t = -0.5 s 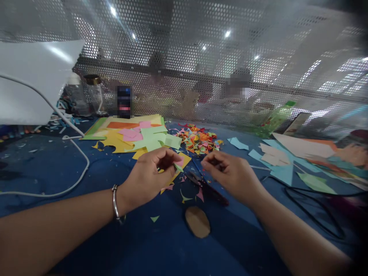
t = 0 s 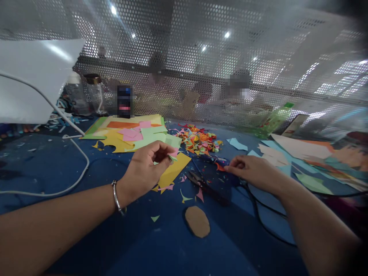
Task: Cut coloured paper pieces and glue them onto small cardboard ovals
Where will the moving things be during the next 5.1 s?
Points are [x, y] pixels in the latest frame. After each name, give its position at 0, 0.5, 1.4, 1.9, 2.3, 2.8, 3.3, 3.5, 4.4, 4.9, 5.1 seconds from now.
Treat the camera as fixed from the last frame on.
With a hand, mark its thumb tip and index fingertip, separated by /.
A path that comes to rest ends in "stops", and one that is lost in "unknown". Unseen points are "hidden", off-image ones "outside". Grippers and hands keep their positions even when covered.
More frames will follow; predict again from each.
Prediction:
small pink and green paper piece: [173, 155] [171, 150] [173, 150] [176, 155] [176, 155] [177, 156] [176, 155] [176, 154] [178, 162] [183, 176] [183, 179]
blue hot glue gun: [223, 162] [227, 149] [228, 154] [223, 159] [223, 159] [224, 160] [225, 160] [225, 159] [221, 162] stops
left hand: [174, 158]/[175, 153] [171, 156]/[172, 149] [172, 155]/[173, 149] [173, 160]/[178, 154] [173, 160]/[178, 154] [173, 160]/[179, 154] [174, 159]/[178, 153] [174, 159]/[178, 152] [182, 169]/[173, 163] [185, 182]/[182, 173] [186, 183]/[183, 174]
right hand: [225, 167]/[232, 172] [227, 159]/[231, 161] [215, 167]/[228, 183] [208, 171]/[229, 190] [208, 172]/[224, 189] [210, 173]/[218, 186] [211, 172]/[223, 186] [212, 171]/[223, 185] [219, 162]/[237, 176] [188, 178]/[188, 177] [190, 175]/[189, 183]

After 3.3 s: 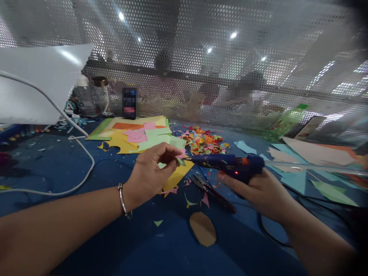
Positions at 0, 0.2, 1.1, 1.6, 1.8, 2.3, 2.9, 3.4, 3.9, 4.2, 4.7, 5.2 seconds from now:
small pink and green paper piece: [181, 157] [180, 156] [182, 165] [188, 179] [187, 182] [188, 179] [188, 179] [188, 175] [188, 180] [187, 179] [189, 179] [191, 178]
left hand: [178, 162]/[183, 156] [179, 161]/[182, 154] [186, 173]/[178, 165] [189, 185]/[187, 177] [190, 187]/[187, 177] [193, 184]/[188, 178] [196, 180]/[190, 177] [193, 170]/[188, 177] [191, 173]/[185, 173] [192, 175]/[186, 173] [195, 180]/[189, 176] [195, 177]/[190, 177]
right hand: [217, 176]/[231, 192] [218, 176]/[230, 191] [226, 165]/[245, 181] [193, 182]/[193, 180] [195, 179]/[193, 187] [193, 179]/[192, 187] [195, 177]/[196, 186] [197, 183]/[192, 184] [191, 187]/[189, 183] [194, 184]/[192, 183] [198, 181]/[193, 182] [201, 180]/[196, 182]

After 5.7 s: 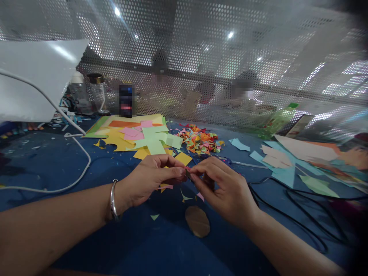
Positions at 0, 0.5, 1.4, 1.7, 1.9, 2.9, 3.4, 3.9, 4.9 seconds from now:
small pink and green paper piece: [187, 173] [187, 175] [182, 179] [181, 181] [179, 179] [177, 165] [177, 164] [176, 162] [172, 163]
left hand: [189, 171]/[183, 172] [188, 168]/[183, 170] [191, 179]/[184, 172] [187, 176]/[183, 170] [185, 171]/[181, 169] [176, 165]/[174, 158] [175, 163]/[171, 156] [174, 159]/[170, 150] [174, 161]/[167, 154]
right hand: [195, 175]/[191, 176] [196, 178]/[190, 179] [192, 186]/[187, 189] [192, 186]/[185, 188] [193, 184]/[186, 186] [222, 168]/[229, 169] [226, 161]/[227, 158] unknown

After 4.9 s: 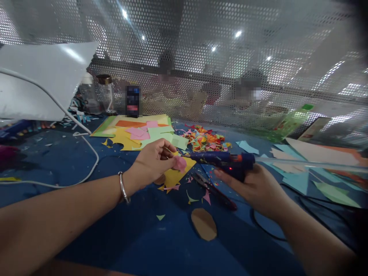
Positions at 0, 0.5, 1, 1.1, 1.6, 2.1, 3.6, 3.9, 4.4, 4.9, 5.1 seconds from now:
small pink and green paper piece: [179, 163] [180, 166] [180, 167] [180, 167] [180, 167] [180, 166] [192, 171] [192, 175] [192, 173] [193, 173] [188, 172]
blue hot glue gun: [229, 161] [224, 166] [222, 167] [222, 167] [223, 167] [226, 161] [235, 166] stops
left hand: [182, 161]/[175, 154] [182, 162]/[176, 155] [181, 163]/[176, 156] [181, 163]/[176, 156] [180, 163]/[176, 156] [181, 164]/[177, 157] [190, 167]/[193, 171] [194, 177]/[187, 169] [197, 178]/[190, 165] [196, 178]/[185, 165] [192, 179]/[183, 165]
right hand: [215, 172]/[215, 175] [214, 176]/[226, 190] [214, 176]/[214, 179] [214, 176]/[213, 178] [215, 175]/[214, 176] [216, 170]/[233, 186] [200, 175]/[200, 185] [199, 176]/[198, 184] [197, 175]/[199, 188] [195, 176]/[198, 187] [199, 175]/[201, 183]

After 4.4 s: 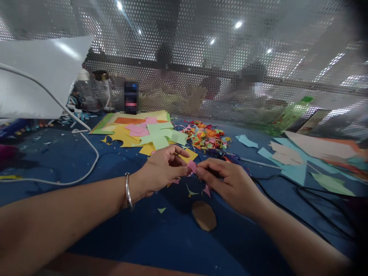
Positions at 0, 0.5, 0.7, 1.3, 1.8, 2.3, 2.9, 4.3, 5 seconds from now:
small pink and green paper piece: [191, 167] [192, 167] [187, 166] [170, 186] [141, 186] stops
left hand: [196, 171]/[189, 159] [195, 171]/[185, 159] [191, 172]/[182, 160] [169, 187]/[174, 187] [166, 147]/[160, 150] [190, 220]/[190, 207] [162, 167]/[158, 170] [162, 151]/[163, 138] [163, 145]/[153, 124]
right hand: [197, 169]/[199, 181] [195, 170]/[197, 180] [199, 168]/[200, 177] [209, 161]/[210, 166] [210, 164]/[213, 171] [206, 202]/[207, 203] [206, 184]/[212, 190] [203, 187]/[207, 191] [205, 185]/[209, 190]

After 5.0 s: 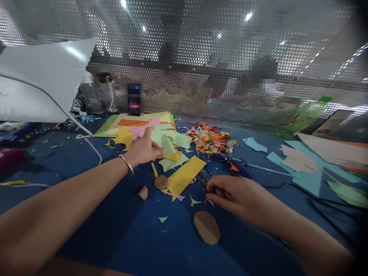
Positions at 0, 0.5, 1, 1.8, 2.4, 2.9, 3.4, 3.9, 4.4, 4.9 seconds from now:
large brown cardboard oval: [207, 227] [207, 227] [207, 227] [208, 226] [204, 187] [204, 183] [208, 178] [203, 183] [201, 184] [183, 160]
light green paper strip: [165, 143] [166, 141] [160, 143] [184, 193] [200, 192] [209, 188] [217, 182] [207, 185] [207, 184] [187, 169]
left hand: [165, 150]/[156, 128] [166, 144]/[153, 125] [162, 144]/[153, 124] [187, 172]/[201, 143] [195, 192]/[204, 150] [201, 187]/[206, 143] [197, 165]/[197, 173] [203, 170]/[208, 178] [209, 188]/[199, 180] [187, 160]/[184, 158]
right hand: [208, 195]/[212, 199] [205, 197]/[208, 201] [197, 193]/[201, 199] [198, 223]/[206, 215] [203, 182]/[208, 179] [207, 176]/[216, 182] [213, 170]/[219, 180] [207, 175]/[217, 184] [205, 176]/[216, 185] [212, 188]/[217, 193]

